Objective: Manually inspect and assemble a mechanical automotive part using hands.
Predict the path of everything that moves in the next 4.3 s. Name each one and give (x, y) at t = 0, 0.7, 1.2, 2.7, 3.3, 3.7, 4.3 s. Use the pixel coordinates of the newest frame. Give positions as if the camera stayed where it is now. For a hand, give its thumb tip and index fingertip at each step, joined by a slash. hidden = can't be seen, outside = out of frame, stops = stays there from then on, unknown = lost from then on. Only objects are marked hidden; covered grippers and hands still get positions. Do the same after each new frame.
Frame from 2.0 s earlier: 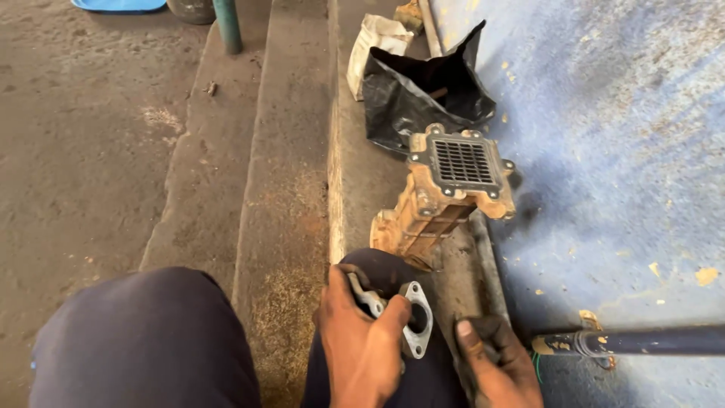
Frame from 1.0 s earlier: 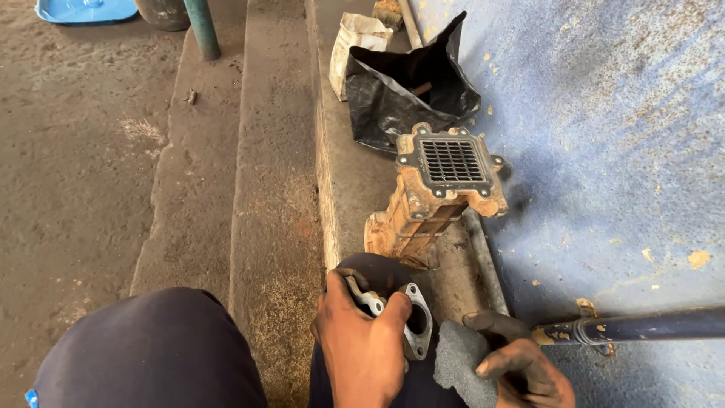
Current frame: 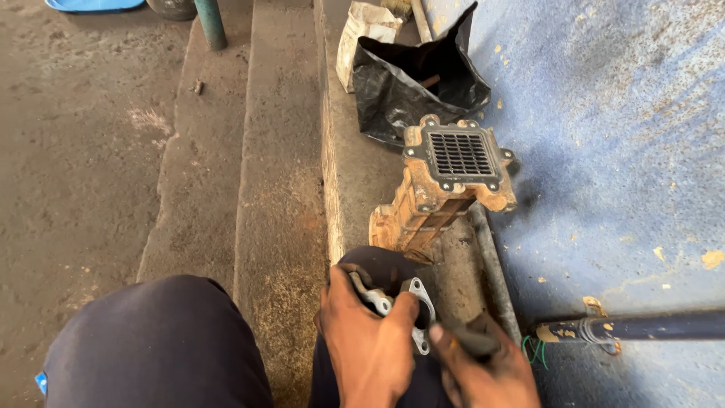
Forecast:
dark gray sandpaper piece: (472, 341) (473, 323) (466, 354) (472, 327) (460, 331) (464, 341) (468, 324)
left hand: (410, 292)/(358, 270) (411, 294)/(351, 267) (407, 293)/(359, 268) (399, 305)/(372, 271) (401, 303)/(371, 278) (406, 300)/(370, 278) (410, 300)/(370, 276)
right hand: (432, 328)/(455, 357) (439, 309)/(455, 336) (438, 350)/(461, 368) (445, 315)/(462, 322) (432, 326)/(440, 336) (442, 330)/(445, 339) (444, 311)/(448, 321)

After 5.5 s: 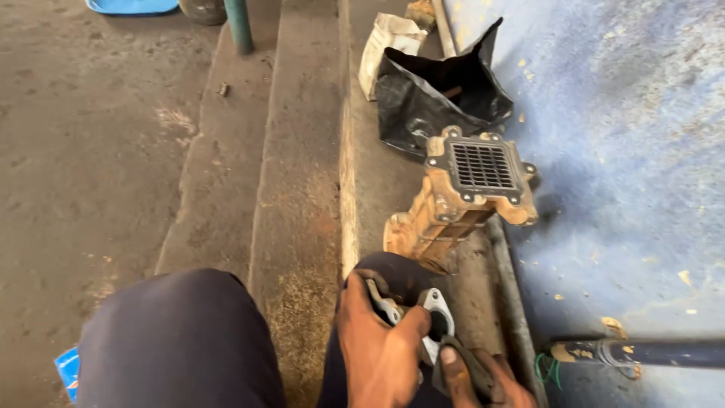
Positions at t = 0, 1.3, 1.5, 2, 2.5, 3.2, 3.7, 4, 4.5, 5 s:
metal elbow housing with oval flange: (433, 324) (436, 337) (435, 335) (429, 334) (422, 342) (421, 339) (423, 339) (429, 342) (434, 337) (437, 335)
dark gray sandpaper piece: (470, 365) (481, 330) (478, 363) (481, 349) (465, 332) (468, 328) (468, 344) (474, 336) (475, 358) (476, 359)
left hand: (422, 310)/(376, 280) (432, 311)/(389, 283) (432, 311)/(389, 287) (420, 306)/(357, 265) (420, 309)/(388, 286) (423, 307)/(389, 285) (424, 305)/(389, 286) (429, 311)/(387, 285) (433, 306)/(392, 287) (429, 310)/(388, 281)
right hand: (451, 357)/(471, 348) (456, 321)/(461, 325) (454, 354)/(465, 345) (452, 342)/(467, 331) (440, 329)/(446, 330) (445, 322)/(446, 319) (443, 334)/(445, 335) (447, 320)/(455, 315) (454, 351)/(450, 343) (451, 347)/(457, 344)

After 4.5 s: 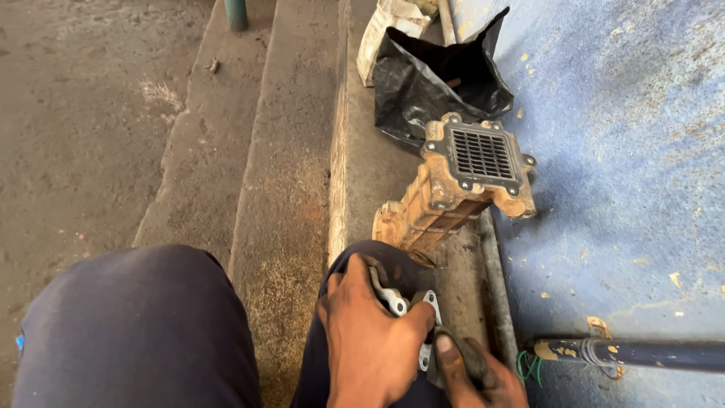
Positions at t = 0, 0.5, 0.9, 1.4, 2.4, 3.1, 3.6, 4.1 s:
metal elbow housing with oval flange: (427, 331) (429, 330) (424, 308) (423, 327) stops
dark gray sandpaper piece: (464, 355) (465, 355) (461, 359) (464, 345) (481, 328) (457, 330) (459, 319) (457, 327)
right hand: (443, 347)/(439, 338) (441, 342)/(446, 339) (440, 338)/(452, 338) (437, 319)/(446, 325) (484, 296)/(466, 312) (435, 315)/(447, 309) (444, 305)/(451, 296) (438, 310)/(443, 297)

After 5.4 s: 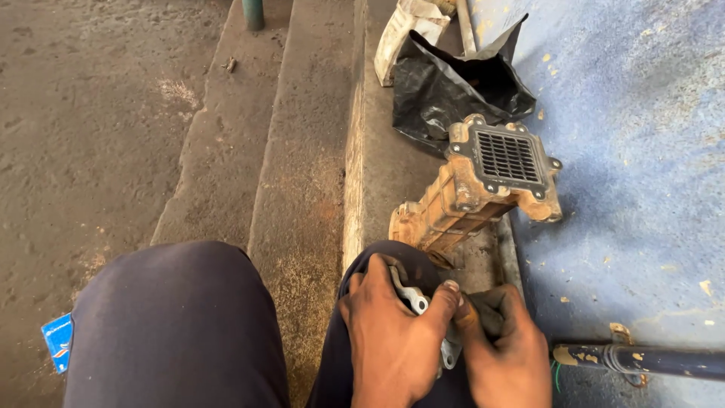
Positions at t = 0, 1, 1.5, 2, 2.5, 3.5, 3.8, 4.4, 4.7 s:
metal elbow housing with oval flange: (442, 334) (424, 309) (448, 331) (427, 354) (418, 332) (425, 298) (419, 300) (412, 308) (420, 313)
dark gray sandpaper piece: (485, 317) (487, 325) (515, 309) (483, 348) (470, 342) (487, 320) (504, 336) (483, 348) (489, 334)
left hand: (451, 290)/(406, 275) (453, 292)/(406, 272) (449, 300)/(408, 284) (475, 327)/(429, 270) (377, 226)/(338, 245) (356, 244)/(416, 243) (373, 232)/(410, 235) (375, 262)/(394, 260) (381, 276)/(394, 261)
right hand: (457, 304)/(468, 311) (459, 322)/(467, 318) (496, 293)/(503, 292) (453, 365)/(459, 326) (445, 352)/(449, 313) (470, 324)/(464, 307) (495, 331)/(497, 318) (453, 336)/(478, 343) (463, 321)/(481, 338)

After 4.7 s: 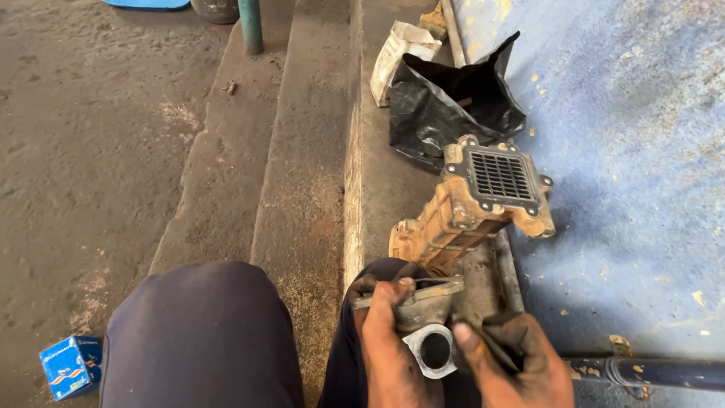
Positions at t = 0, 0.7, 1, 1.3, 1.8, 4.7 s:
metal elbow housing with oval flange: (423, 325) (424, 322) (424, 319) (413, 308) (409, 305) hidden
dark gray sandpaper piece: (489, 343) (478, 367) (477, 359) (483, 321) (469, 320) (490, 341)
left hand: (385, 291)/(397, 276) (383, 282)/(411, 268) (374, 282)/(405, 264) (362, 288)/(400, 260) (362, 284)/(398, 256) unknown
right hand: (463, 332)/(481, 347) (453, 359)/(471, 377) (450, 338)/(471, 354) (455, 306)/(473, 321) (442, 310)/(455, 315) (464, 323)/(483, 345)

